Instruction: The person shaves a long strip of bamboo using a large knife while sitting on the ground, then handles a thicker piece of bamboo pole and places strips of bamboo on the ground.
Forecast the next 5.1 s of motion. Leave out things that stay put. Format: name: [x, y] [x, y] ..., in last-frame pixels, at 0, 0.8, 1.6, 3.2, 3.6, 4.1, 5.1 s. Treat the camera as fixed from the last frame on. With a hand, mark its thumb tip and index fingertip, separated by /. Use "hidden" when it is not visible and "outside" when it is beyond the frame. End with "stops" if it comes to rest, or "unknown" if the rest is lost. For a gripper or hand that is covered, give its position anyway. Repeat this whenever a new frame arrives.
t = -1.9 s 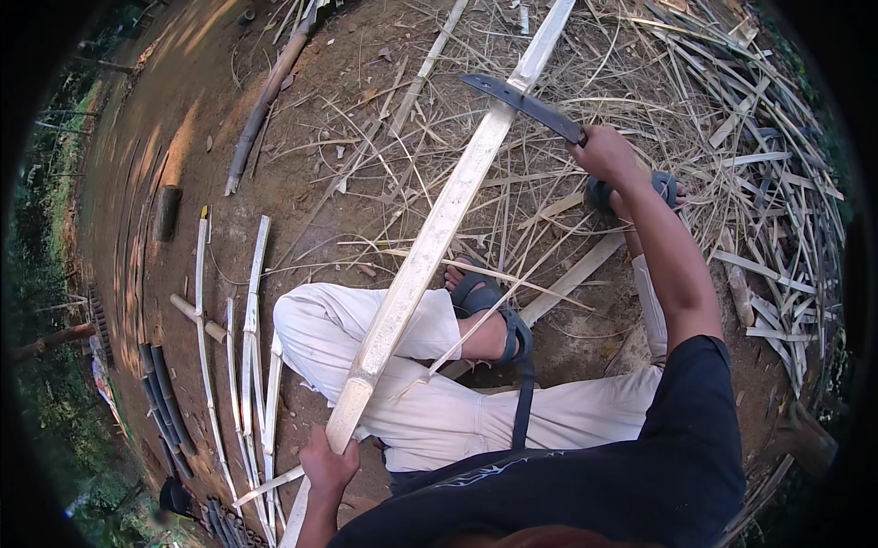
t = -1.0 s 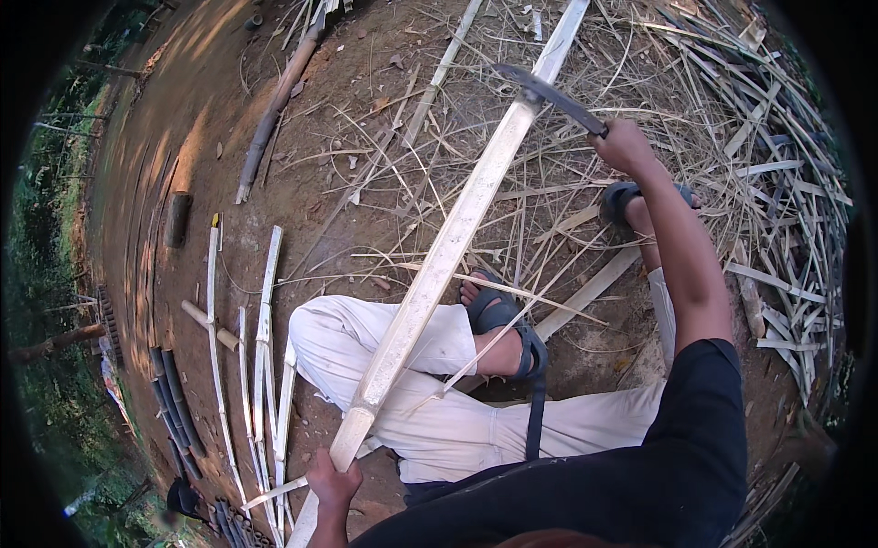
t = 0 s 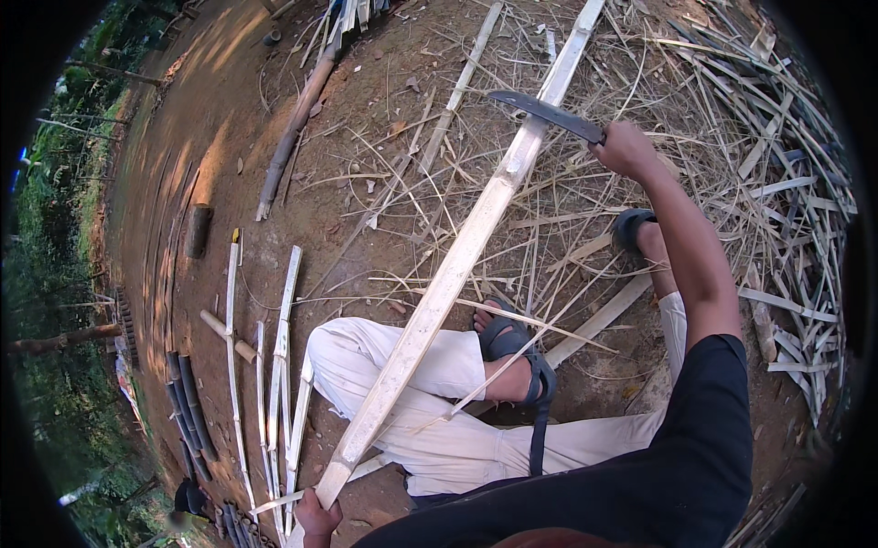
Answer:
large knife with wooden handle: [569, 122] [572, 74] [659, 120] [592, 303] stops
long bamboo strip, dark outside and pale inside: [466, 247] [469, 243] [395, 345] hidden hidden [774, 82] [379, 388]
left hand: [329, 500]/[317, 495] [301, 527]/[279, 510] [275, 492]/[262, 477] unknown
right hand: [591, 150]/[602, 148] [592, 93]/[606, 95] [574, 125]/[583, 113] unknown

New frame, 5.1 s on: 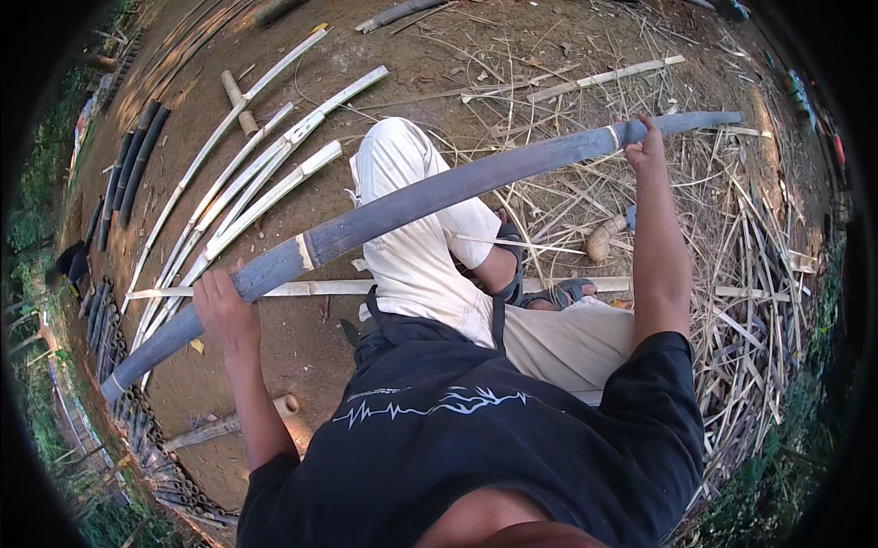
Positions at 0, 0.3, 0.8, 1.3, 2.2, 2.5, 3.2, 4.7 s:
large knife with wooden handle: [620, 223] [620, 223] [655, 226] [685, 220] [660, 204] [499, 230] [582, 208] [654, 165]
long bamboo strip, dark outside and pale inside: [428, 196] [460, 208] [492, 185] [491, 228] [484, 192] [490, 199] [488, 230] [477, 231]
left hand: [239, 266]/[232, 277] [275, 307]/[264, 297] [280, 306]/[268, 292] [322, 337]/[306, 327] [459, 228]/[441, 234] [460, 254]/[444, 252] [449, 301]/[426, 292] [355, 373]/[339, 363]
right hand: [646, 116]/[635, 117] [635, 188]/[625, 198] [586, 231]/[604, 240] [616, 184]/[606, 181] [567, 270]/[595, 244] [512, 305]/[529, 261] [552, 261]/[575, 260] [615, 196]/[627, 199]

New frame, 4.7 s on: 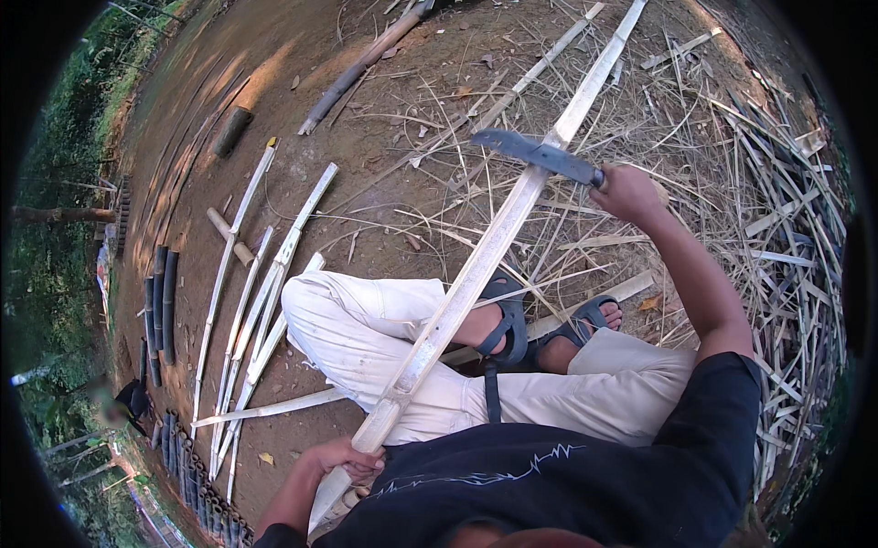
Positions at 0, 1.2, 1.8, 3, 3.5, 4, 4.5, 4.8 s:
large knife with wooden handle: [567, 166] [495, 225] [467, 299] [563, 229] [608, 169] [620, 137] [586, 173] [492, 273]
long bamboo strip, dark outside and pale inside: [464, 295] [401, 356] [401, 313] [474, 304] [483, 293] [483, 282] [446, 274] [458, 292]
left hand: [384, 465]/[368, 459] [366, 424]/[356, 416] [376, 356]/[351, 344] [423, 398]/[410, 402] [400, 434]/[388, 436] [401, 440]/[396, 441] [393, 370]/[363, 369] [425, 347]/[408, 343]
right hand: [593, 193]/[608, 188] [541, 232]/[543, 212] [521, 323]/[518, 291] [605, 243]/[612, 227] [630, 207]/[638, 198] [633, 171]/[642, 167] [595, 206]/[608, 206] [530, 283]/[533, 260]

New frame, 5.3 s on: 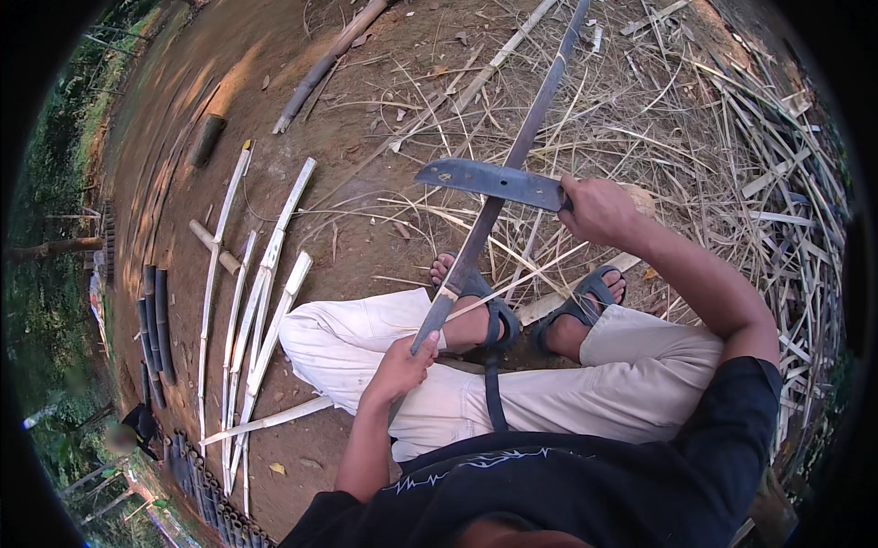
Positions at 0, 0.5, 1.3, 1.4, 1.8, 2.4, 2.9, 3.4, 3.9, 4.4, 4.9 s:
large knife with wooden handle: [528, 189] [566, 146] [515, 192] [531, 173] [524, 188] [549, 135] [529, 167] [568, 131] [581, 126] [575, 121] [555, 134]
long bamboo strip, dark outside and pale inside: [460, 271] [458, 259] [451, 255] [454, 250] [451, 247] [462, 216] [466, 204] [466, 242] [465, 253] [471, 247] [475, 241]
left hand: [437, 334]/[431, 358] [416, 366]/[411, 393] [380, 423]/[373, 448] [375, 430]/[366, 455] [371, 439]/[362, 459] [356, 344]/[328, 342] [478, 201]/[477, 226] [436, 316]/[422, 346] [418, 371]/[404, 398] [410, 402]/[396, 425] [408, 410]/[393, 430]
right hand: [562, 216]/[570, 200] [596, 173]/[604, 166] [564, 196]/[567, 185] [578, 180]/[581, 174] [568, 186]/[570, 177] [577, 154]/[585, 153] [560, 183]/[565, 177] [594, 151]/[599, 153] [608, 146]/[609, 147] [601, 145]/[603, 144] [589, 149]/[590, 151]

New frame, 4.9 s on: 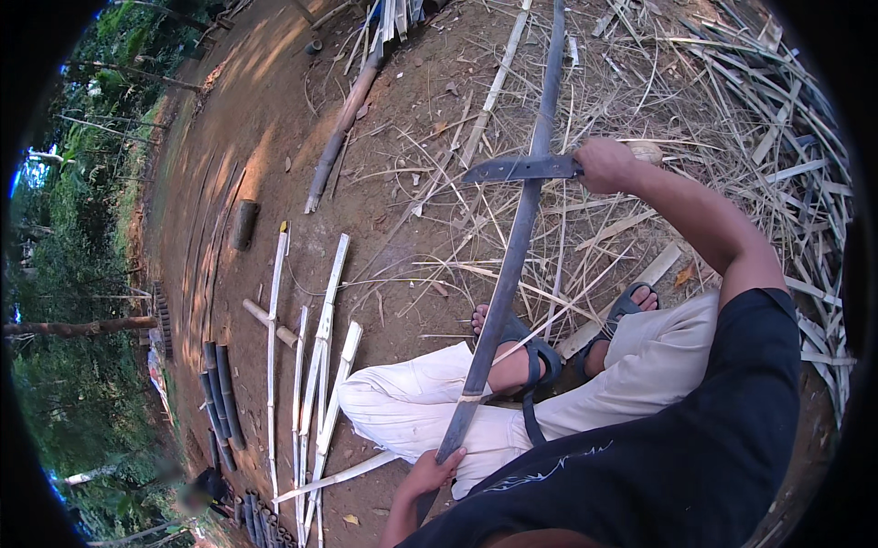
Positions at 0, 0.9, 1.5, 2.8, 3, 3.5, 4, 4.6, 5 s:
large knife with wooden handle: [554, 167] [546, 269] [573, 185] [539, 313] [558, 219] [587, 133] [530, 296] [588, 130] [549, 212]
long bamboo strip, dark outside and pale inside: [506, 288] [470, 336] [491, 327] [500, 364] [495, 357] [493, 330] [478, 341] [483, 319] [483, 317]
left hand: [463, 453]/[451, 473] [434, 406]/[454, 429] [464, 369]/[482, 402] [502, 387]/[497, 414] [492, 396]/[488, 423] [470, 424]/[466, 455] [438, 409]/[456, 445] [428, 441]/[442, 472] [421, 451]/[431, 473]
right hand: [589, 174]/[591, 174] [576, 288]/[579, 271] [595, 220]/[601, 205] [581, 302]/[578, 279] [593, 245]/[594, 228] [611, 162]/[621, 160] [567, 284]/[568, 267] [610, 154]/[616, 149] [582, 210]/[584, 198]

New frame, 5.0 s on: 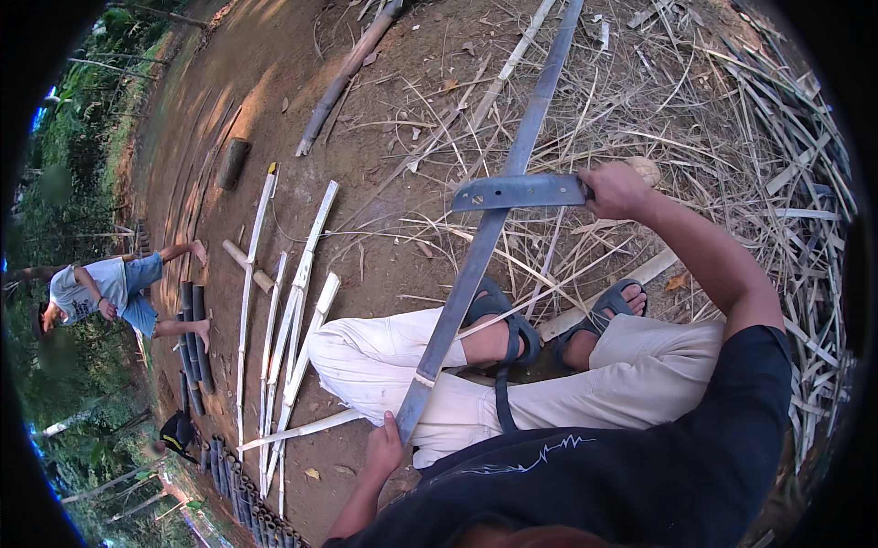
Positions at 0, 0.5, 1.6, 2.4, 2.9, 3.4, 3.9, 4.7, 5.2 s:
large knife with wooden handle: [554, 190] [651, 160] [659, 157] [640, 166] [600, 197] [597, 203] [608, 200] [607, 187] [640, 165]
long bamboo strip, dark outside and pale inside: [466, 285] [468, 278] [515, 290] stops
left hand: [387, 416]/[395, 439] [384, 412]/[365, 406] [515, 311]/[497, 298] [513, 303]/[496, 290] stops
right hand: [589, 195]/[593, 184] [639, 166]/[653, 177] [655, 144]/[664, 170] [630, 169]/[645, 196] [608, 194]/[626, 221] [603, 197]/[630, 221] [614, 205]/[635, 224] [612, 194]/[629, 217] [632, 172]/[649, 200]

